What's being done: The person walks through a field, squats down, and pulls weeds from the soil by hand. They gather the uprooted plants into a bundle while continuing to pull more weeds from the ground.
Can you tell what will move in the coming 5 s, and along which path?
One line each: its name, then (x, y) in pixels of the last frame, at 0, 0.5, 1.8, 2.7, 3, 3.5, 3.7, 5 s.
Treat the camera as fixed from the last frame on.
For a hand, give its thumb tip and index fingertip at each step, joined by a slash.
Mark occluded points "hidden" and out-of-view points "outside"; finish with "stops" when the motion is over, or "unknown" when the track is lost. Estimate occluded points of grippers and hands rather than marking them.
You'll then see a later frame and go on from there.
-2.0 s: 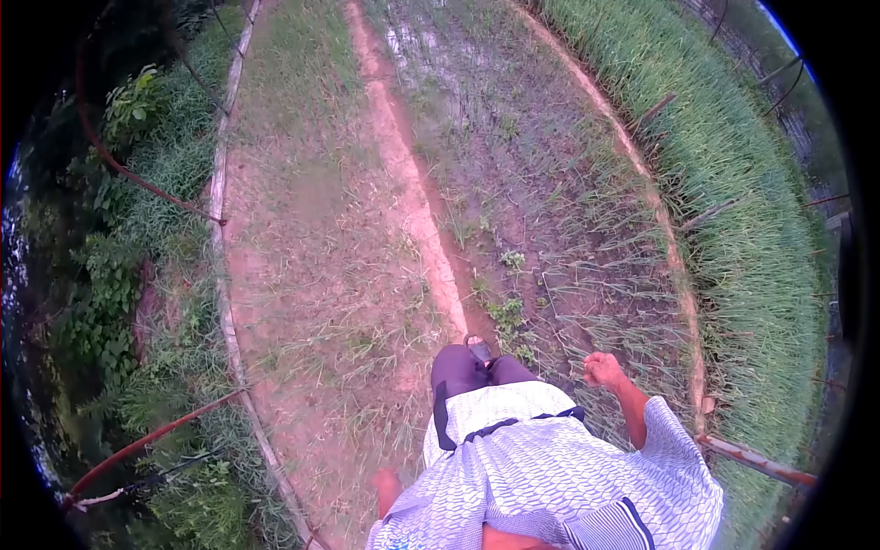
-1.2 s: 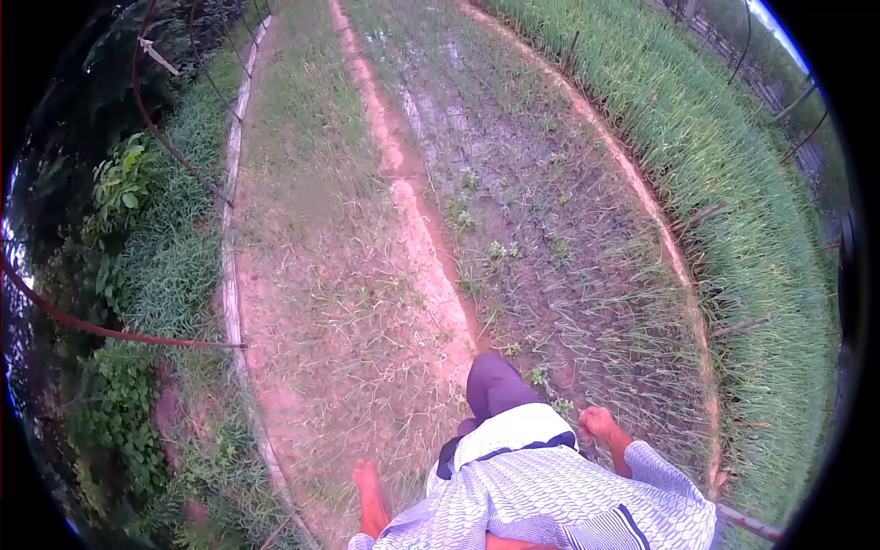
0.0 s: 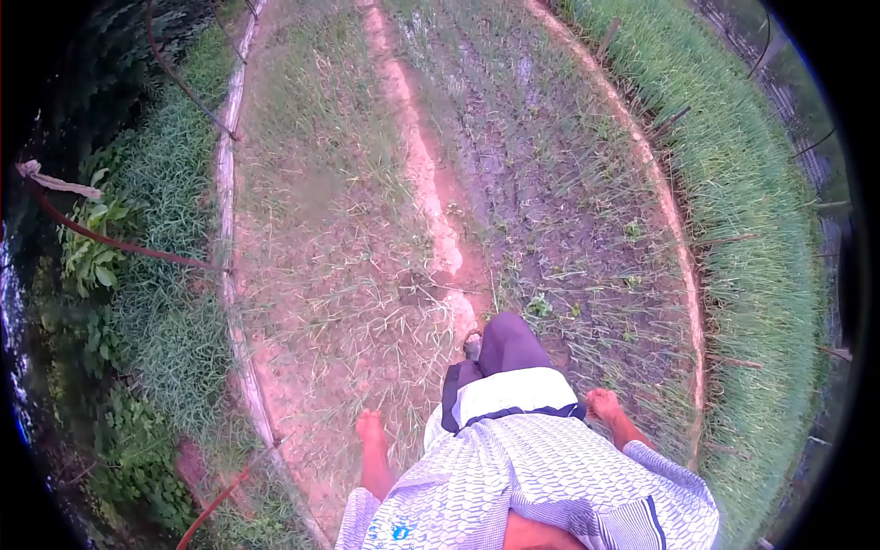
left hand: (377, 411)/(371, 416) (354, 307)/(356, 311) (323, 69)/(321, 74) (314, 23)/(312, 23) (318, 13)/(316, 12) outside outside unknown
right hand: (586, 397)/(585, 400) (555, 228)/(553, 232) (402, 7)/(403, 11) outside outside outside outside unknown

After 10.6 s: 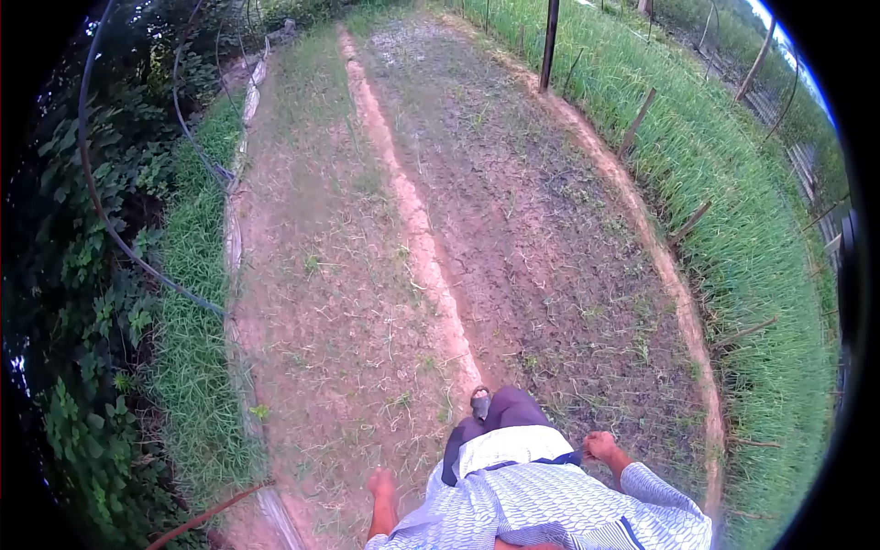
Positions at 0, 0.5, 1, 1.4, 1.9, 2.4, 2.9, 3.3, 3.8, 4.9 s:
left hand: (385, 466)/(383, 469) (355, 368)/(358, 369) (338, 279)/(339, 283) (308, 192)/(307, 193) (314, 155)/(313, 153) (320, 117)/(319, 115) (321, 95)/(317, 92) stops
right hand: (583, 442)/(581, 444) (552, 338)/(552, 343) (500, 202)/(500, 203) (465, 176)/(466, 177) (446, 133)/(447, 139) (428, 114)/(428, 116) (412, 89)/(412, 90) (411, 83)/(412, 84) (410, 93)/(410, 93) (405, 96)/(402, 97)

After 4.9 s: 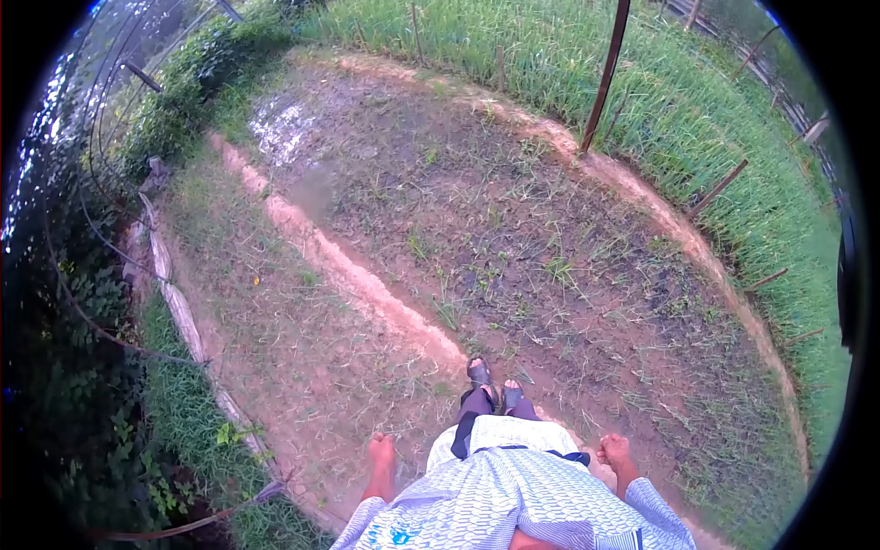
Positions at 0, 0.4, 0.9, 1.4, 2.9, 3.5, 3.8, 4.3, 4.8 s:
left hand: (391, 435)/(385, 436) (394, 445)/(387, 443) (397, 449)/(392, 448) (387, 442)/(385, 443) (394, 413)/(388, 408) (426, 425)/(422, 420) (437, 392)/(436, 390) (439, 345)/(436, 339) (449, 355)/(448, 353)
right hand: (603, 437)/(602, 442) (598, 433)/(598, 436) (603, 416)/(602, 419) (598, 424)/(597, 427) (598, 459)/(598, 456) (612, 484)/(612, 483) (595, 511)/(593, 510) (525, 523)/(523, 524) (527, 528)/(527, 527)

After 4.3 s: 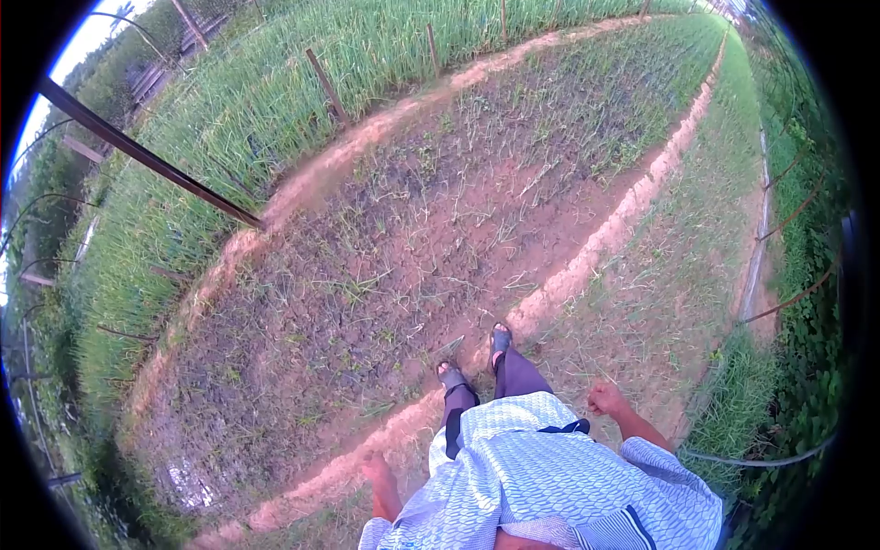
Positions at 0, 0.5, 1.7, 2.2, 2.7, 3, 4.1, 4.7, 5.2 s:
left hand: (378, 453)/(373, 451) (389, 447)/(386, 447) (481, 275)/(480, 277) (549, 160)/(540, 161) (614, 134)/(611, 133) (621, 127)/(613, 124) (639, 124)/(638, 125) (680, 109)/(681, 108) (671, 104)/(665, 106)
right hand: (589, 396)/(590, 399) (597, 392)/(596, 391) (645, 358)/(643, 359) (678, 298)/(678, 297) (701, 267)/(703, 266) (710, 249)/(713, 248) (729, 180)/(729, 181) (724, 153)/(723, 154) (723, 148)/(722, 149)

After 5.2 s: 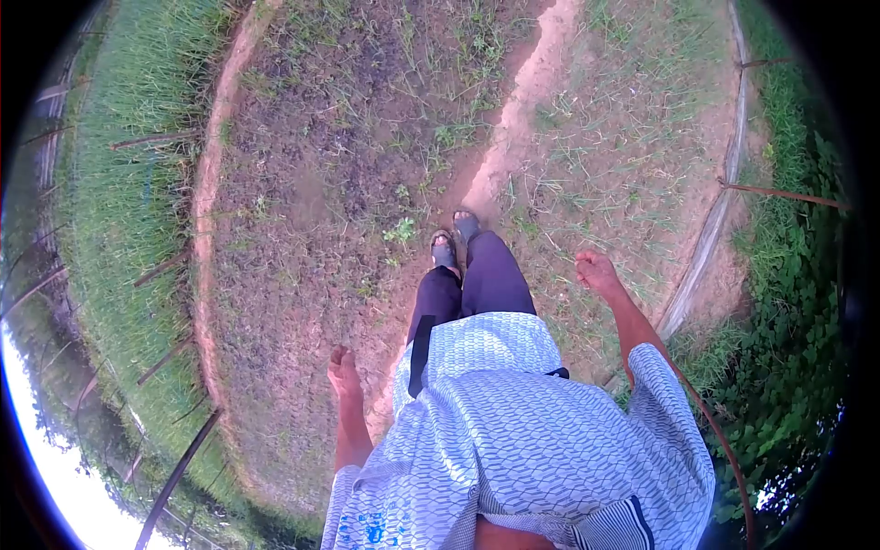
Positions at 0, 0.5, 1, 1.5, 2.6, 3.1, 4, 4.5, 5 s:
bundle of green grassy weeds: hidden hidden hidden (481, 125) (484, 123) (463, 132) (445, 132) (433, 103) (430, 99)
left hand: (349, 355)/(345, 348) (373, 290)/(367, 284) (427, 154)/(418, 152) (420, 99)/(417, 92) (375, 128)/(371, 118) (369, 136)/(362, 126) stops
right hand: (577, 265)/(576, 260) (605, 223)/(602, 222) (520, 147)/(519, 148) (494, 128)/(488, 125) (477, 135)/(479, 135) (465, 145)/(468, 141) (460, 132)/(455, 127) (443, 112)/(440, 104) (439, 110)/(440, 106)

